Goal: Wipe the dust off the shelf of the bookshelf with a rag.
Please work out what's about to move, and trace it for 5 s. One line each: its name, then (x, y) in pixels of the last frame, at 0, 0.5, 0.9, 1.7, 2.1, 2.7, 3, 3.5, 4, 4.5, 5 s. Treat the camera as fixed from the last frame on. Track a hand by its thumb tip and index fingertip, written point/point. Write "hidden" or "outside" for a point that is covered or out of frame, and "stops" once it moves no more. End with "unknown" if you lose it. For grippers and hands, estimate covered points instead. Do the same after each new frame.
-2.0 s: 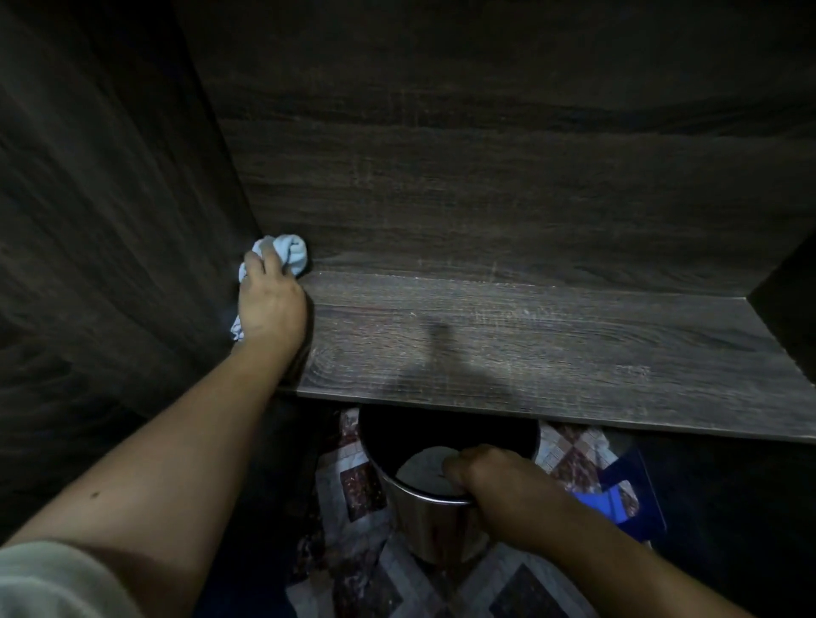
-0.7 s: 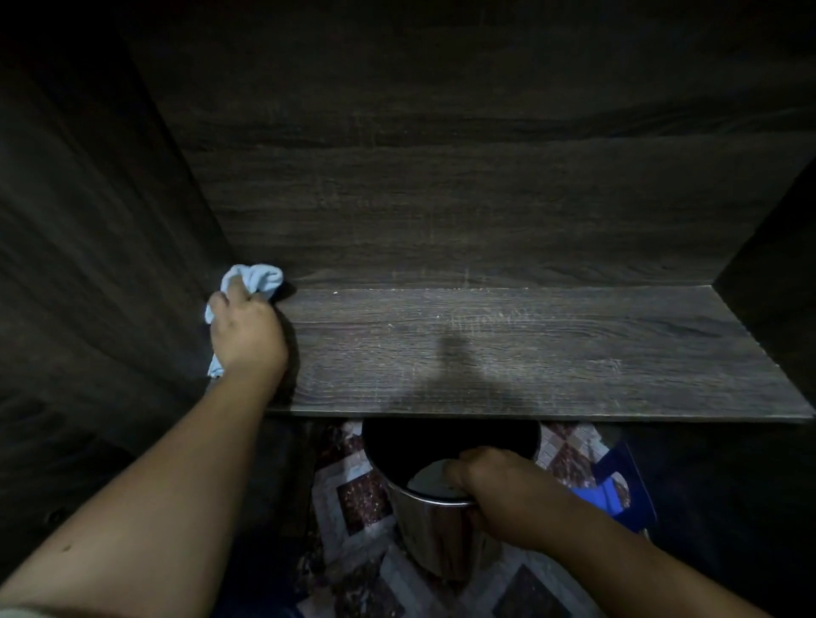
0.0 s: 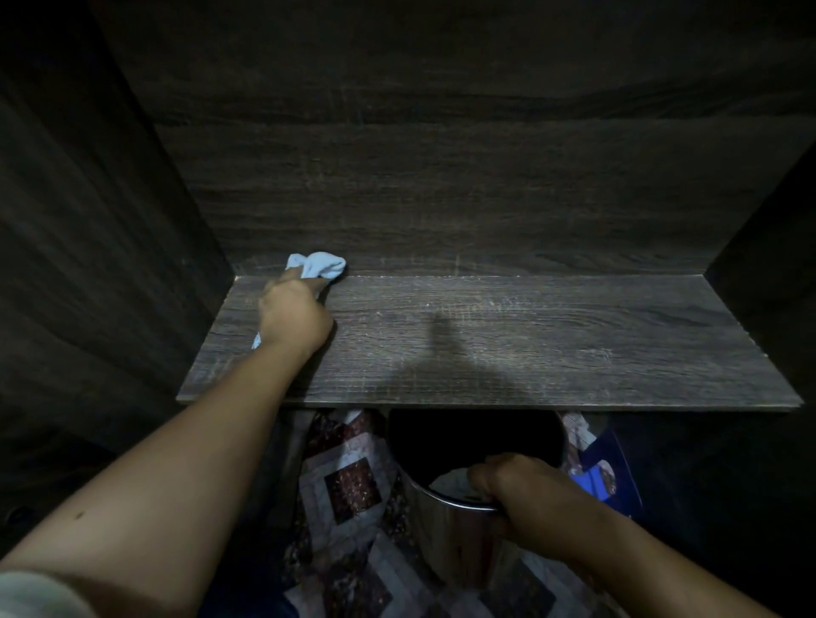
light blue rag: (312, 270) (404, 283) (425, 305) (428, 281) (459, 333) (476, 391) (457, 314) (480, 404) (389, 276) (390, 276) (394, 310)
stainless steel trash bin: (467, 491) (462, 482) (466, 486) (472, 487) (469, 502) (471, 527) (474, 521) (478, 526) (460, 497) (452, 486) (443, 500)
left hand: (312, 301)/(321, 276) (377, 302)/(406, 299) (393, 304)/(430, 311) (393, 300)/(425, 303) (419, 349)/(452, 362) (434, 398)/(475, 412) (430, 353)/(435, 314) (444, 414)/(479, 366) (364, 301)/(369, 254) (358, 290)/(370, 272) (359, 320)/(392, 295)
right hand: (482, 505)/(475, 492) (485, 494)/(465, 468) (487, 496)/(479, 482) (495, 495)/(476, 475) (498, 508)/(477, 491) (508, 535)/(487, 520) (505, 529)/(486, 514) (502, 530)/(485, 516) (473, 501)/(470, 488) (477, 488)/(461, 472) (465, 511)/(455, 491)

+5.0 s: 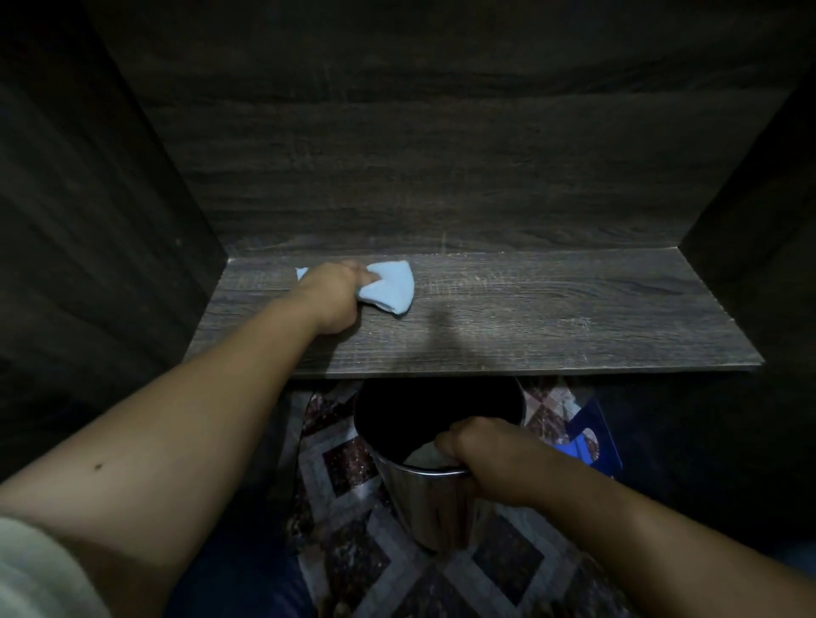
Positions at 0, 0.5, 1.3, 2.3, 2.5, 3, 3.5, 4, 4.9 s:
light blue rag: (384, 287) (425, 403) (463, 243) (480, 294) (487, 325) (465, 320) (501, 306) (488, 301) (502, 264)
stainless steel trash bin: (433, 461) (437, 488) (482, 438) (489, 448) (488, 462) (497, 486) (495, 484) (510, 475) (525, 440)
left hand: (351, 297)/(382, 272) (392, 399)/(419, 398) (431, 261)/(459, 223) (457, 306)/(476, 271) (465, 337)/(481, 303) (427, 326)/(439, 291) (446, 339)/(479, 301) (438, 318)/(466, 285) (471, 275)/(504, 250)
right hand: (454, 470)/(445, 452) (465, 489)/(452, 482) (506, 449)/(491, 431) (507, 459)/(490, 442) (513, 472)/(496, 455) (525, 501)/(510, 481) (522, 496)/(506, 476) (529, 486)/(518, 469) (541, 444)/(522, 426)

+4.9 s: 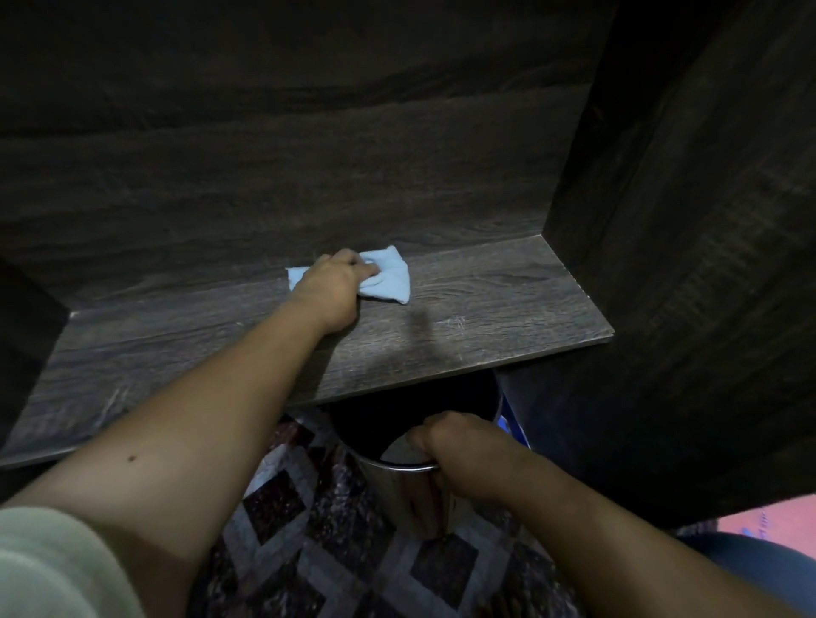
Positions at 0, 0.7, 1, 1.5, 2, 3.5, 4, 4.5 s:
light blue rag: (377, 275) (345, 436) (274, 334) (220, 301) (296, 428) (312, 327) (311, 329) (310, 340)
stainless steel trash bin: (413, 452) (400, 512) (360, 522) (327, 483) (321, 534) (387, 435) (375, 448) (375, 448)
left hand: (346, 291)/(379, 261) (329, 434)/(340, 426) (229, 354)/(257, 310) (190, 337)/(220, 296) (258, 451)/(289, 436) (277, 362)/(289, 326) (276, 365)/(281, 320) (262, 348)/(265, 331)
right hand: (427, 454)/(411, 437) (415, 502)/(405, 498) (388, 520)/(378, 518) (351, 476)/(340, 466) (355, 531)/(347, 525) (403, 456)/(392, 446) (369, 412)/(364, 388) (320, 391)/(319, 321)

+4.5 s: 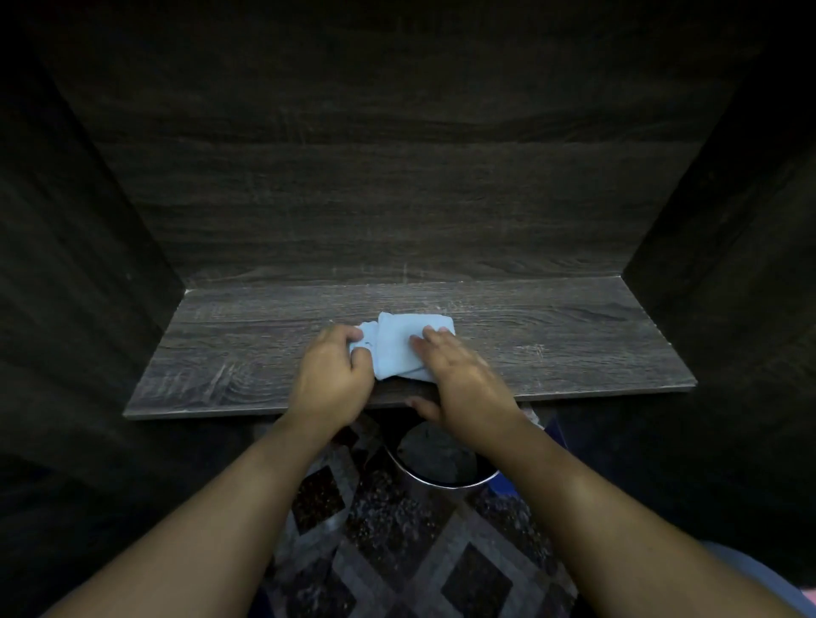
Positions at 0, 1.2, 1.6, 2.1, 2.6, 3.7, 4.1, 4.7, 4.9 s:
light blue rag: (402, 345) (426, 349) (371, 354) (351, 346) (370, 365) (408, 365) (441, 436) outside hidden
left hand: (359, 347)/(360, 331) (409, 413)/(408, 347) (299, 347)/(304, 322) (314, 361)/(312, 342) (359, 377)/(332, 328) (402, 375)/(392, 329) (407, 456)/(388, 452) outside outside
right hand: (406, 395)/(411, 329) (501, 337)/(504, 323) (411, 355)/(410, 315) (357, 386)/(347, 352) (394, 381)/(394, 355) (416, 378)/(413, 331) (456, 435)/(442, 398) outside outside

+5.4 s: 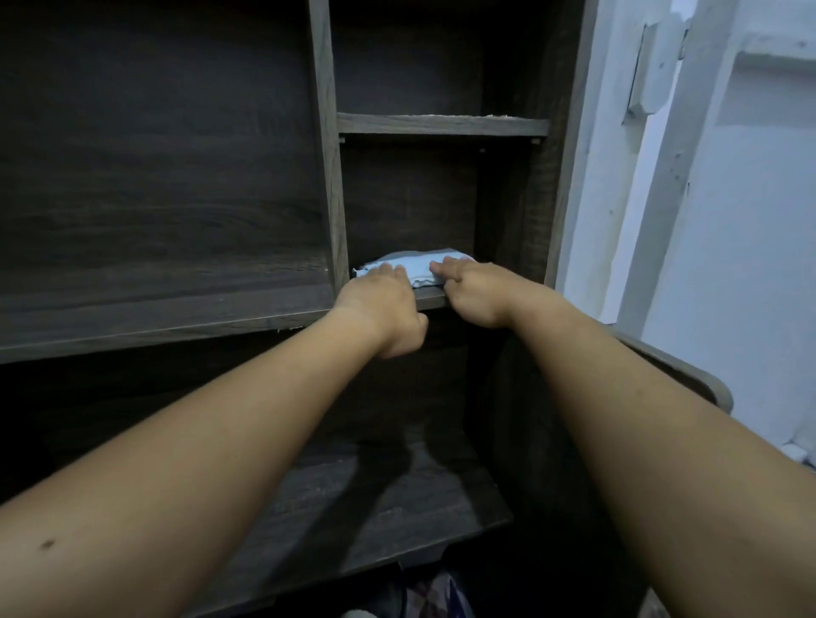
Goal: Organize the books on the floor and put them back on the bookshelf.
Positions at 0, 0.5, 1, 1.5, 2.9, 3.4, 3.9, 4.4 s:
left hand: (418, 310)/(398, 260) (524, 529)/(522, 478) outside outside outside outside outside outside
right hand: (446, 282)/(433, 256) (592, 535)/(568, 479) outside outside outside outside outside outside

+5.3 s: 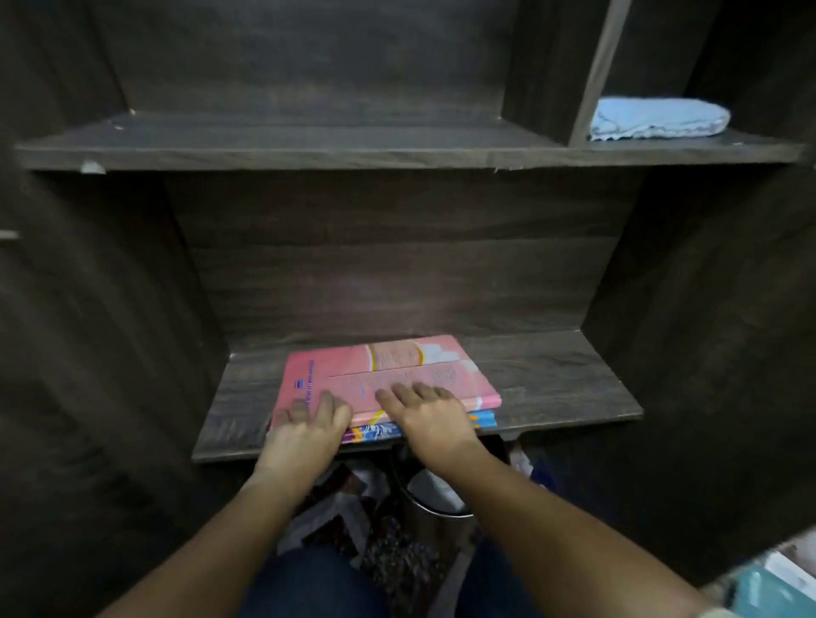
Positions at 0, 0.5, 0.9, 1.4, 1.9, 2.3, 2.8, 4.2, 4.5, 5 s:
stack of books with teal cover on top: (773, 593) (773, 593) (773, 593) (773, 593) (773, 593) outside outside outside outside outside
left hand: (315, 420)/(323, 411) (360, 472)/(333, 419) (381, 462)/(361, 393) (586, 465)/(582, 422) outside outside outside outside outside outside
right hand: (411, 438)/(391, 411) (429, 455)/(402, 394) (442, 442)/(419, 392) (644, 485)/(630, 450) outside outside outside outside outside outside

